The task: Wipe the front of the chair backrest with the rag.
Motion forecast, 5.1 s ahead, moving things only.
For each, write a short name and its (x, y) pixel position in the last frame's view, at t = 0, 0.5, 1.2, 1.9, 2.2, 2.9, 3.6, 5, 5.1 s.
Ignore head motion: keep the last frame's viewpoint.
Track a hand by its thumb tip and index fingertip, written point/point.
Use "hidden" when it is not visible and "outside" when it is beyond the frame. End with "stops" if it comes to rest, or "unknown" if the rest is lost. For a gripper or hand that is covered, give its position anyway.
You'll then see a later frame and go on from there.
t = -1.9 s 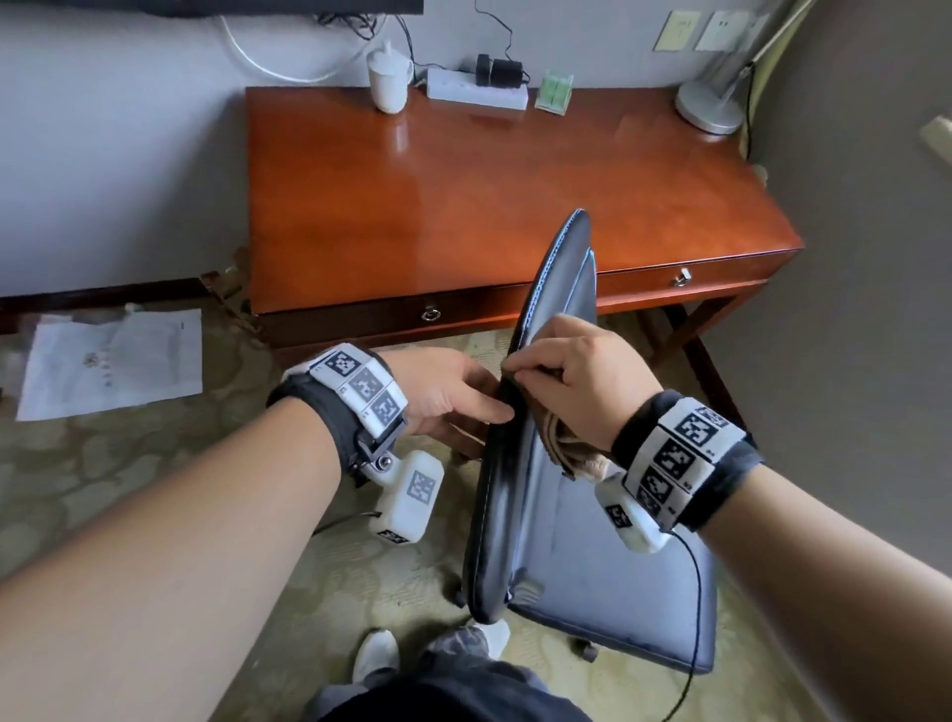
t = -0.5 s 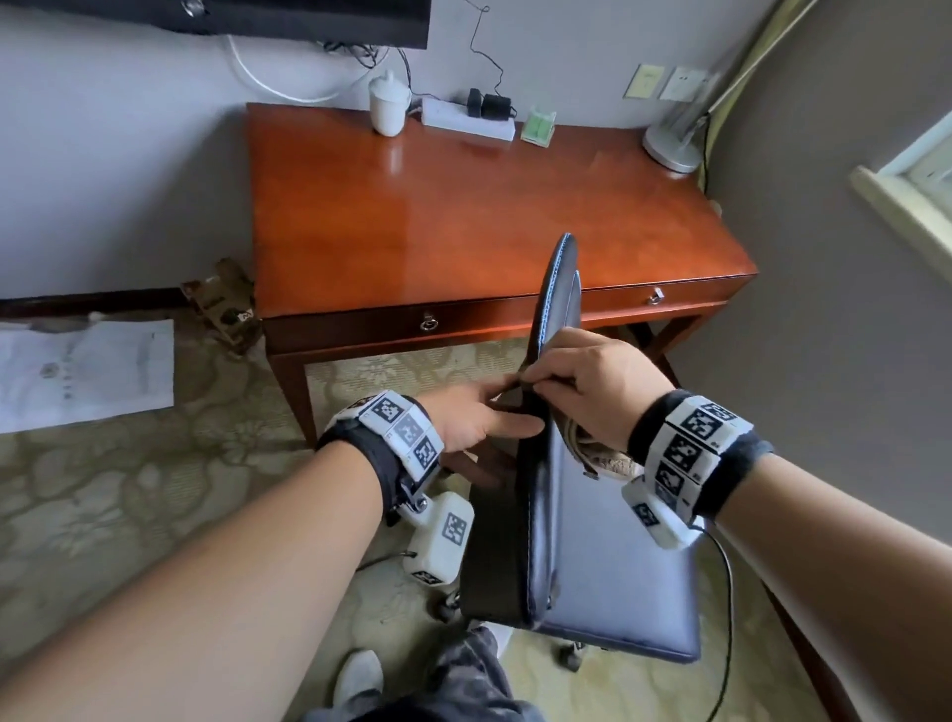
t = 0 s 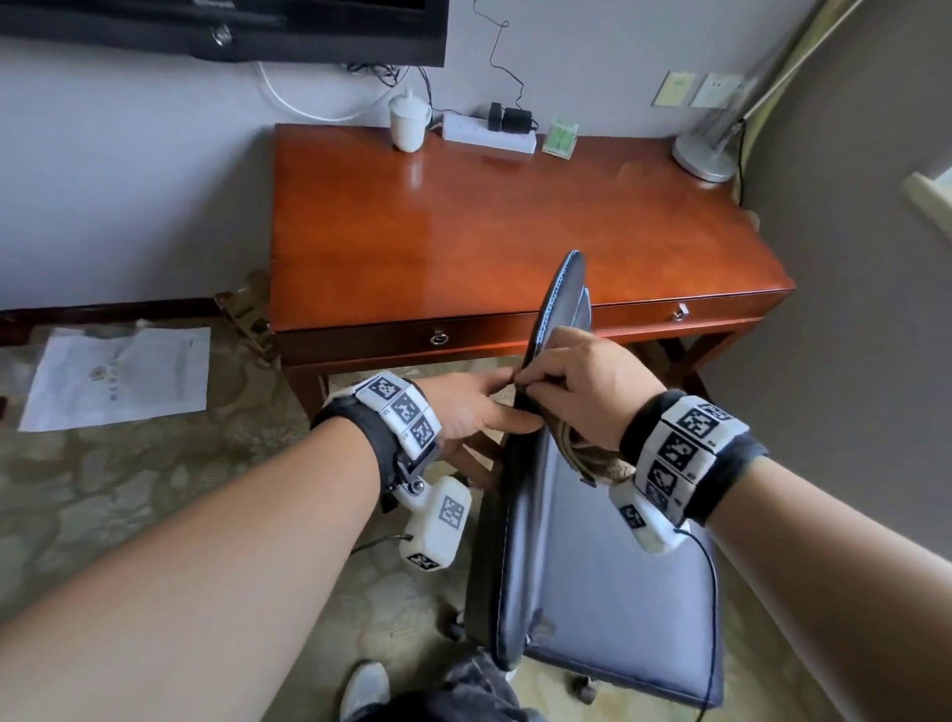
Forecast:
brown rag: (586, 453) (588, 421) (577, 413) (590, 386) (585, 383) (584, 361) (593, 347) (626, 299) (618, 304)
black leather swivel chair: (547, 494) (549, 480) (547, 479) (554, 464) (563, 457) (552, 442) (554, 423) (583, 411) (578, 409)
left hand: (533, 428)/(540, 386) (537, 429)/(531, 380) (536, 386)/(549, 364) (538, 373)/(546, 354) (537, 367)/(546, 348) (543, 342)/(554, 318) (555, 318)/(564, 315) (580, 264)/(557, 281) (578, 267)/(558, 282)
right hand: (530, 384)/(515, 382) (533, 357)/(517, 360) (548, 358)/(528, 338) (563, 326)/(546, 315) (570, 345)/(543, 310) (563, 303)/(553, 289) (573, 285)/(559, 275) (613, 234)/(598, 230) (604, 242)/(590, 237)

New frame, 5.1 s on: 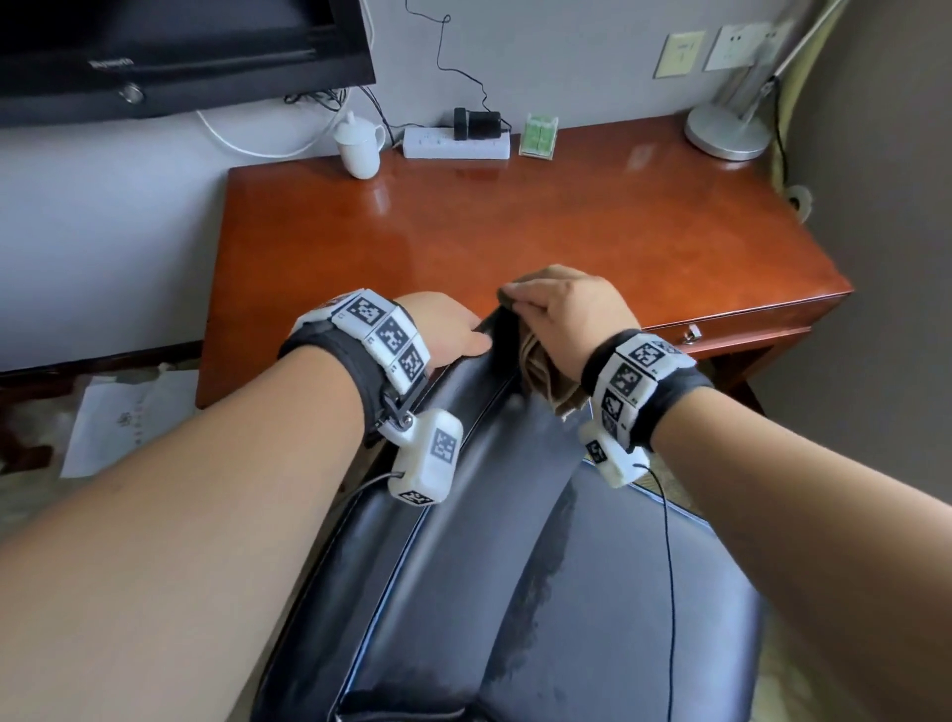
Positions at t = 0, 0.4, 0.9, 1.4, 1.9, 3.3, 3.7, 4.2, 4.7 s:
brown rag: (546, 375) (559, 359) (547, 381) (568, 349) (591, 331) (571, 345) (547, 362) (534, 405) (453, 528)
black leather swivel chair: (491, 521) (481, 501) (479, 496) (490, 475) (509, 484) (497, 493) (490, 491) (483, 526) (445, 588)
left hand: (486, 333)/(472, 348) (497, 355)/(497, 342) (500, 347)/(517, 297) (508, 313)/(517, 294) (521, 316)/(527, 299) (495, 332)/(502, 319) (505, 324)/(491, 320) (414, 438)/(438, 387) (360, 345)/(391, 406)
right hand: (518, 298)/(505, 290) (538, 286)/(527, 274) (535, 306)/(524, 289) (553, 268)/(541, 257) (576, 270)/(571, 271) (564, 275)/(557, 272) (522, 287)/(507, 281) (495, 329)/(476, 317) (411, 456)/(381, 449)

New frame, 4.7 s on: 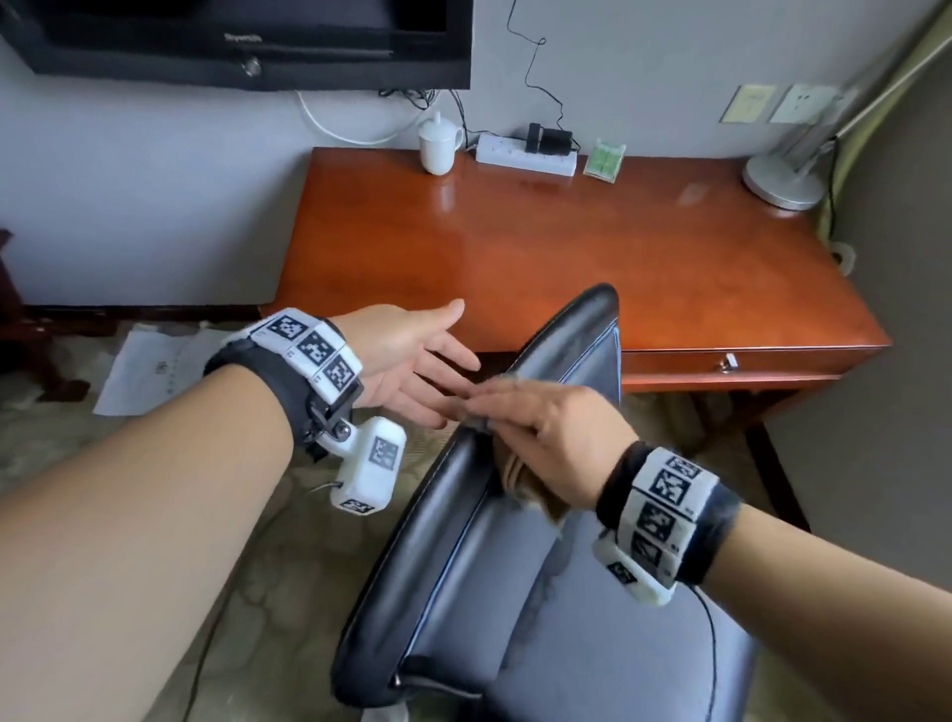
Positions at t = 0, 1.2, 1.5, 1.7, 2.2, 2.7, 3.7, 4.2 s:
brown rag: (525, 481) (443, 652) (473, 608) (528, 634) (643, 470) (620, 390) (600, 384) (599, 381)
black leather swivel chair: (506, 536) (448, 676) (460, 651) (477, 618) (541, 525) (546, 490) (535, 478) (536, 478)
left hand: (463, 310)/(473, 371) (408, 387)/(430, 450) (435, 406)/(441, 441) (492, 420)/(469, 415) (561, 350)/(549, 298) (537, 322)/(540, 338) (565, 315)/(541, 309) (567, 321)/(558, 283)
right hand: (495, 413)/(468, 403) (398, 550)/(372, 536) (446, 523)/(423, 495) (503, 521)/(487, 494) (652, 394)/(646, 388) (625, 332)/(622, 315) (600, 323)/(612, 305) (602, 319)/(616, 306)

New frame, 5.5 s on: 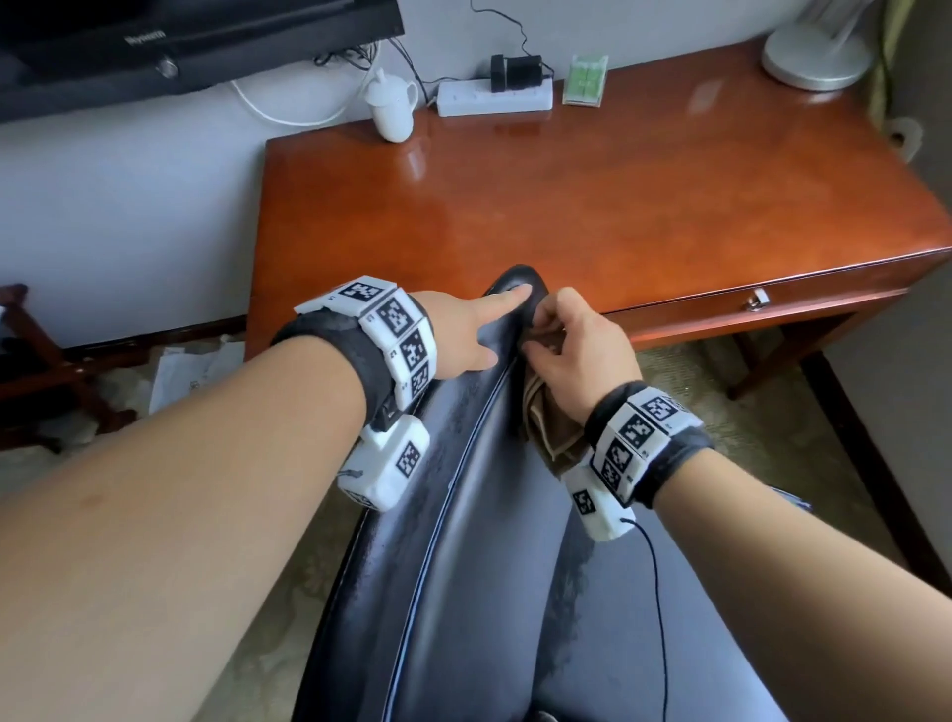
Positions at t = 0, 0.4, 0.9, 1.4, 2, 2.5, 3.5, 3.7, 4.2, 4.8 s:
brown rag: (547, 420) (568, 404) (563, 415) (572, 387) (569, 407) (554, 436) (530, 488) (551, 420) (513, 489) (491, 564)
black leather swivel chair: (498, 514) (502, 520) (499, 521) (502, 506) (510, 516) (497, 523) (489, 539) (490, 526) (473, 554) (468, 573)
left hand: (492, 346)/(525, 277) (481, 360)/(513, 281) (475, 365)/(505, 285) (478, 354)/(507, 276) (455, 371)/(503, 296) (453, 376)/(506, 297) (442, 379)/(498, 300) (462, 370)/(516, 298) (432, 404)/(486, 327) (432, 403)/(494, 333)
right hand: (532, 343)/(542, 326) (553, 326)/(571, 308) (543, 341)/(552, 321) (561, 315)/(566, 296) (559, 332)/(570, 316) (541, 353)/(551, 347) (504, 403)/(517, 395) (544, 338)/(560, 327) (503, 399)/(520, 395) (474, 468)/(491, 464)

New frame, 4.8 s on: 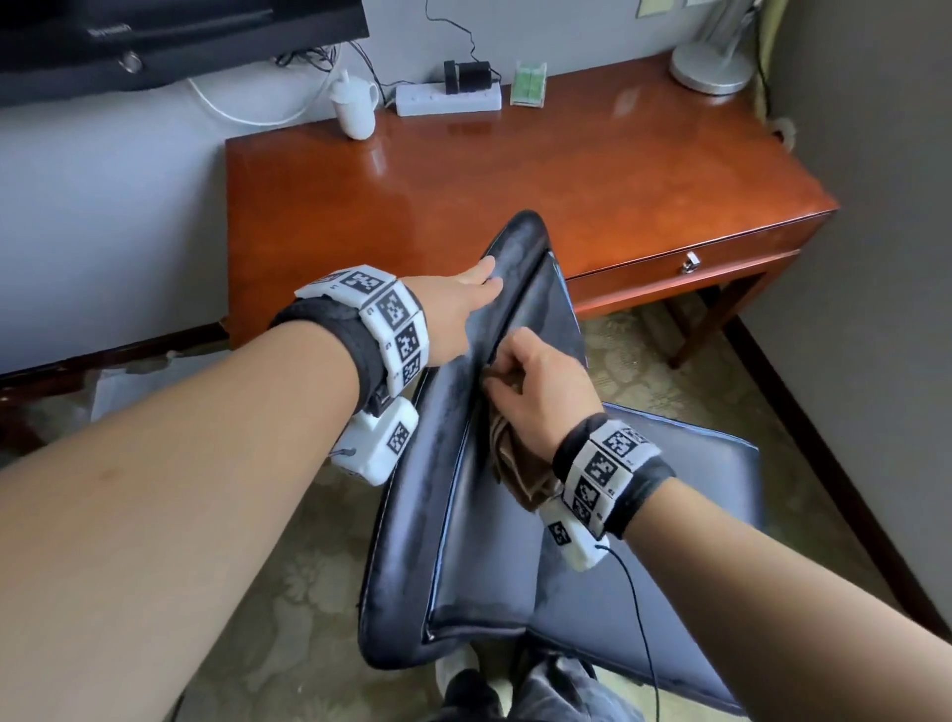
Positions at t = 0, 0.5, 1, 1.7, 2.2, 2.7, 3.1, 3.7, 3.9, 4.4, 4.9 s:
brown rag: (516, 459) (515, 445) (516, 446) (506, 470) (503, 469) (493, 505) (509, 444) (511, 442) (519, 443) (519, 454) (490, 542)
black leather swivel chair: (494, 476) (499, 478) (503, 477) (490, 480) (494, 476) (491, 484) (492, 476) (508, 476) (515, 488) (501, 487) (503, 486)
left hand: (449, 333)/(496, 271) (450, 327)/(495, 266) (458, 338)/(489, 282) (451, 344)/(480, 287) (451, 342)/(486, 289) (444, 376)/(477, 318) (441, 370)/(478, 312) (429, 414)/(448, 335) (438, 421)/(445, 338) (420, 419)/(449, 345) (424, 426)/(448, 348)
right hand: (492, 382)/(507, 375) (494, 367)/(507, 360) (499, 368)/(516, 364) (489, 392)/(497, 383) (490, 384)/(495, 373) (479, 421)/(488, 412) (498, 363)/(506, 353) (496, 364)/(505, 356) (500, 367)/(509, 358) (488, 382)/(501, 368) (470, 455)/(478, 449)

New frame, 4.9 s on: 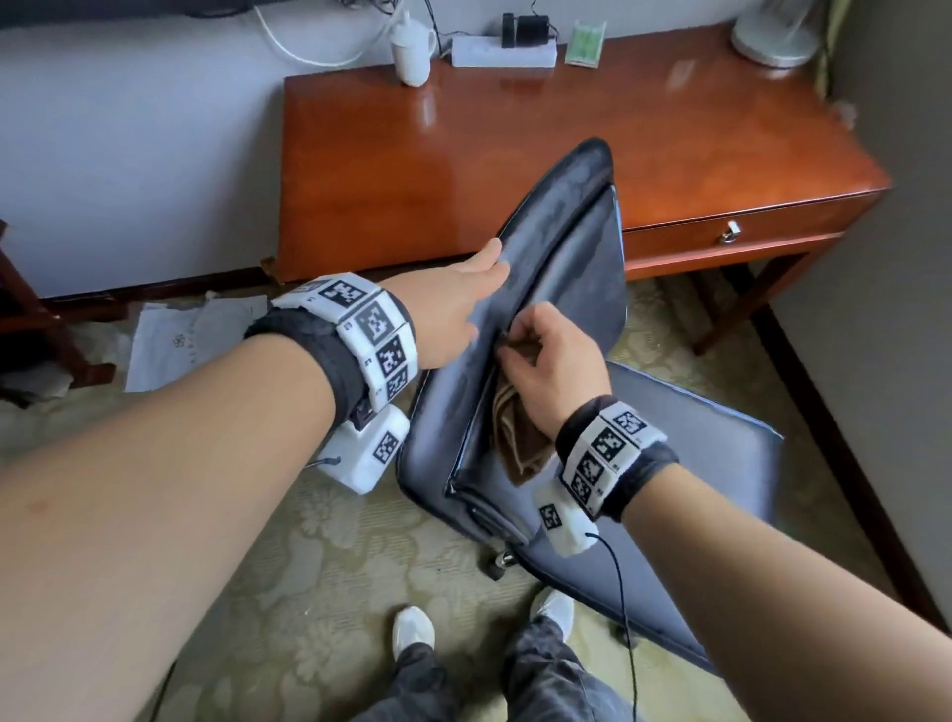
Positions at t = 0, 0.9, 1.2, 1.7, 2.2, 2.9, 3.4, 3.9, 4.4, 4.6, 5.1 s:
brown rag: (519, 433) (516, 471) (529, 419) (506, 444) (492, 458) (519, 399) (456, 545) (474, 464) (467, 547) (479, 524) (491, 527)
black leather swivel chair: (535, 387) (536, 387) (556, 368) (539, 380) (522, 386) (533, 365) (535, 375) (535, 373) (538, 389) stops
left hand: (468, 322)/(497, 254) (471, 326)/(500, 258) (438, 364)/(479, 306) (439, 365)/(476, 308) (438, 379)/(473, 323) (436, 361)/(473, 318) stops
right hand: (507, 354)/(517, 346) (493, 399)/(505, 391) (509, 345)/(524, 339) (493, 369)/(506, 366) (491, 379)/(497, 375) (521, 322)/(533, 320) (447, 456)/(456, 456) (481, 384)/(489, 387) (457, 464)/(469, 465) (475, 445)/(492, 450) (492, 461)/(507, 465)

